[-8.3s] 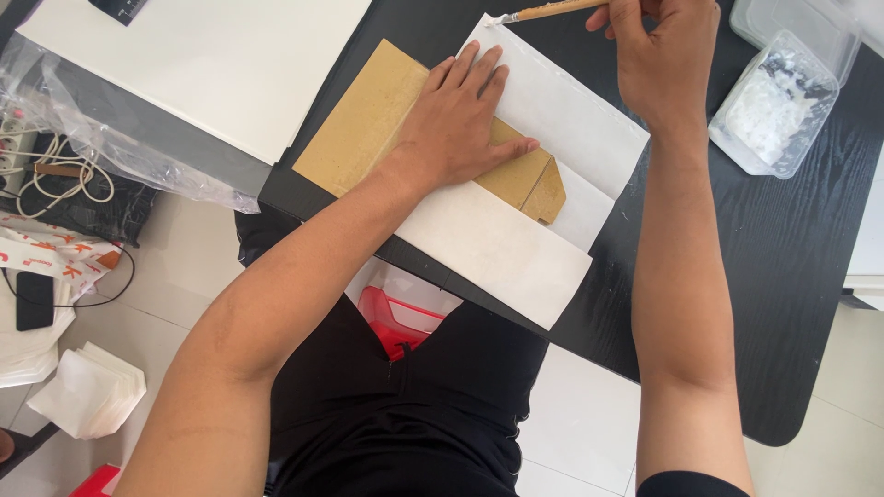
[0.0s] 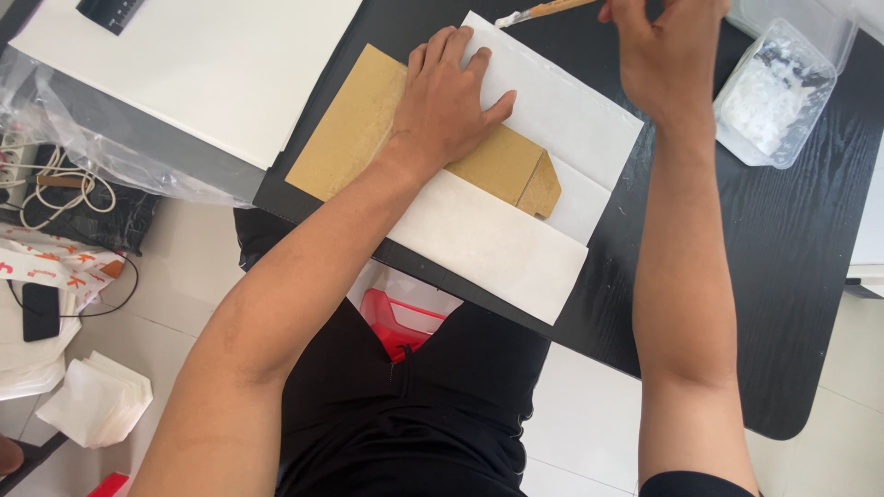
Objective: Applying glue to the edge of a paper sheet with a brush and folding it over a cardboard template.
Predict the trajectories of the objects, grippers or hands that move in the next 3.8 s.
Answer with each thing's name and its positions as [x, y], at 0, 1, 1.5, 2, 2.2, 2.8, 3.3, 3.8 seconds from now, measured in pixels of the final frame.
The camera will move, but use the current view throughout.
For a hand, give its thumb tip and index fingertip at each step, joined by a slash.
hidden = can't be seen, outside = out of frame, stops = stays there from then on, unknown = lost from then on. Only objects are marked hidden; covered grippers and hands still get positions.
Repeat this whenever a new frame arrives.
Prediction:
wooden glue brush: hidden [562, 6] [554, 6] [558, 4] [553, 4] [574, 14] [585, 15] [596, 7]

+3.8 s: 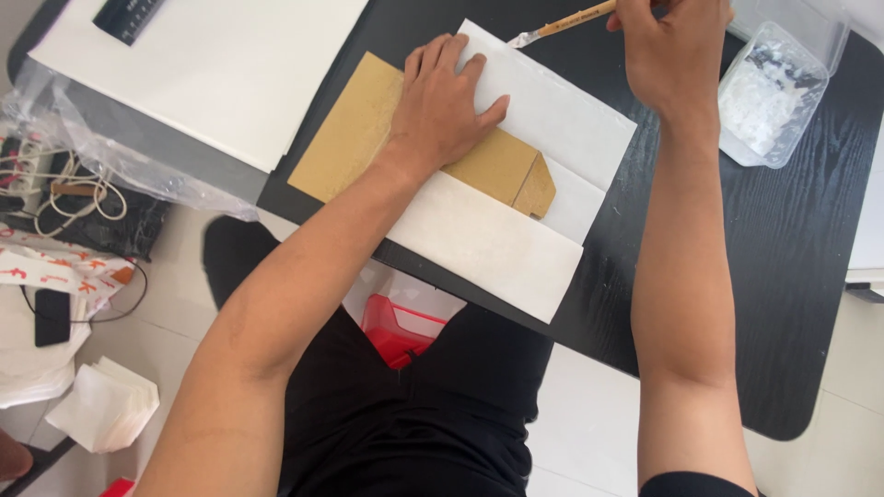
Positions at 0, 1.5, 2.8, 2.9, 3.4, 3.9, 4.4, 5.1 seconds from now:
wooden glue brush: [587, 14] [588, 14] [608, 15] [600, 19] [595, 19] [588, 16] [615, 23] [659, 27]
left hand: [503, 96]/[477, 62] [504, 102]/[493, 83] stops
right hand: outside/[629, 16] [596, 14]/[583, 18] outside/[637, 8] outside/[618, 29] outside/[612, 23] outside/[597, 23] outside/[636, 42] [693, 4]/[675, 20]

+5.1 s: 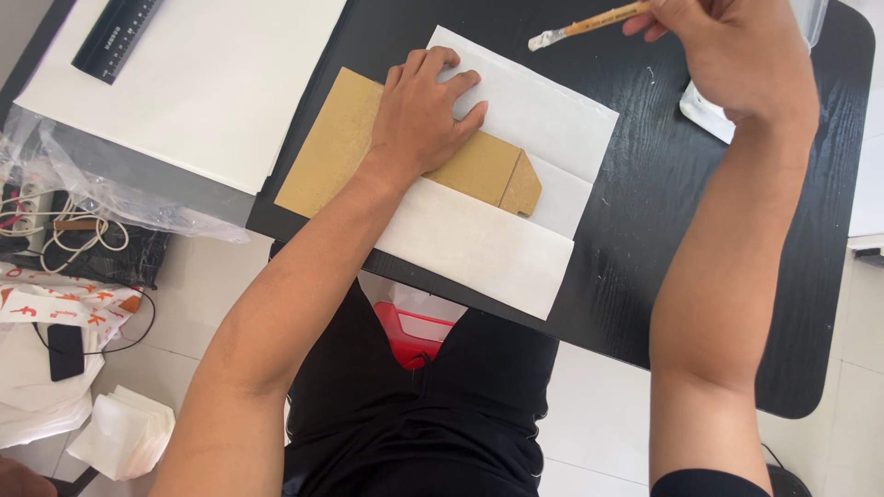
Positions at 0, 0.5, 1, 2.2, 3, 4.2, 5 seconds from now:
wooden glue brush: [622, 14] [610, 23] [628, 36] [634, 36] [668, 57] [680, 62] [700, 66]
right hand: outside/[636, 6] [645, 19]/[628, 19] [658, 35]/[639, 45] [670, 20]/[652, 48] [701, 42]/[691, 65] [717, 42]/[704, 66] [751, 42]/[724, 73]

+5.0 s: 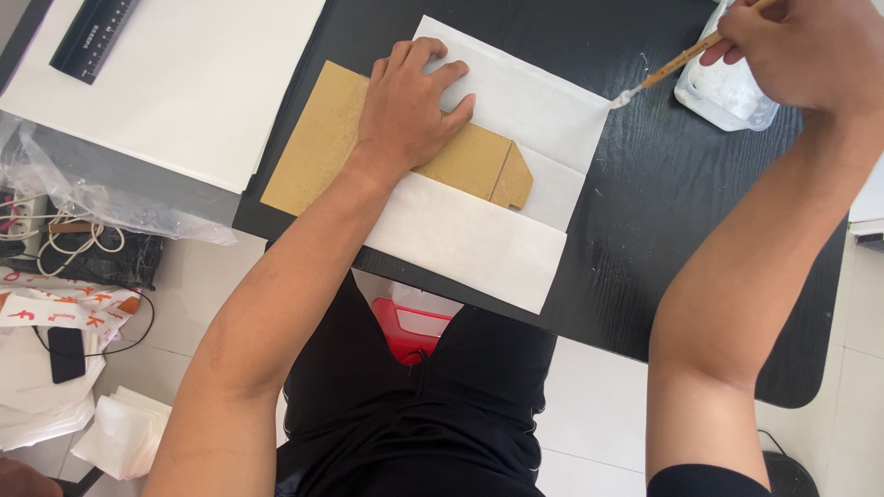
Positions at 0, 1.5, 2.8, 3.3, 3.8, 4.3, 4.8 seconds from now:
wooden glue brush: [693, 51] [534, 8] [675, 55] [843, 55] [767, 159] [754, 151] [754, 151]
left hand: [467, 96]/[462, 74] [462, 97]/[461, 76] [465, 99]/[461, 76] [470, 94]/[463, 74] [482, 76]/[466, 80] [429, 21]/[450, 37] [376, 295]/[371, 274]
right hand: [746, 24]/[718, 58] [527, 10]/[519, 2] [707, 52]/[690, 60] [866, 62]/[859, 54] [770, 151]/[764, 125] outside [478, 201]/[469, 173]

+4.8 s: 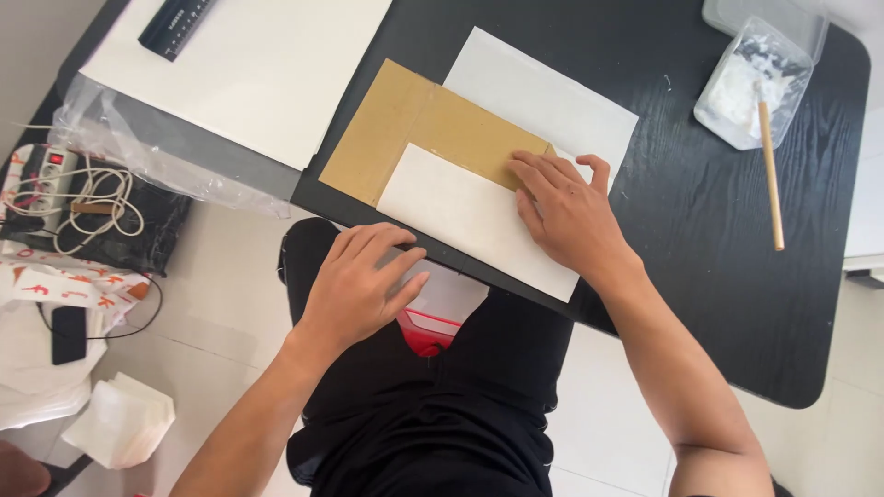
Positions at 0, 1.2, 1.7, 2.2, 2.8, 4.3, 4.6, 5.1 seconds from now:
left hand: [426, 272]/[420, 254] [463, 248]/[457, 205] [465, 250]/[458, 206] [467, 251]/[457, 206] [467, 248]/[452, 207] [463, 243]/[457, 207] [470, 247]/[463, 203] [468, 218]/[471, 193]
right hand: [520, 195]/[512, 170] [633, 185]/[620, 165] [657, 206]/[626, 162] [651, 208]/[622, 169] [660, 92]/[669, 66] [570, 50]/[572, 58] [569, 69]/[574, 80] [550, 115]/[550, 125]

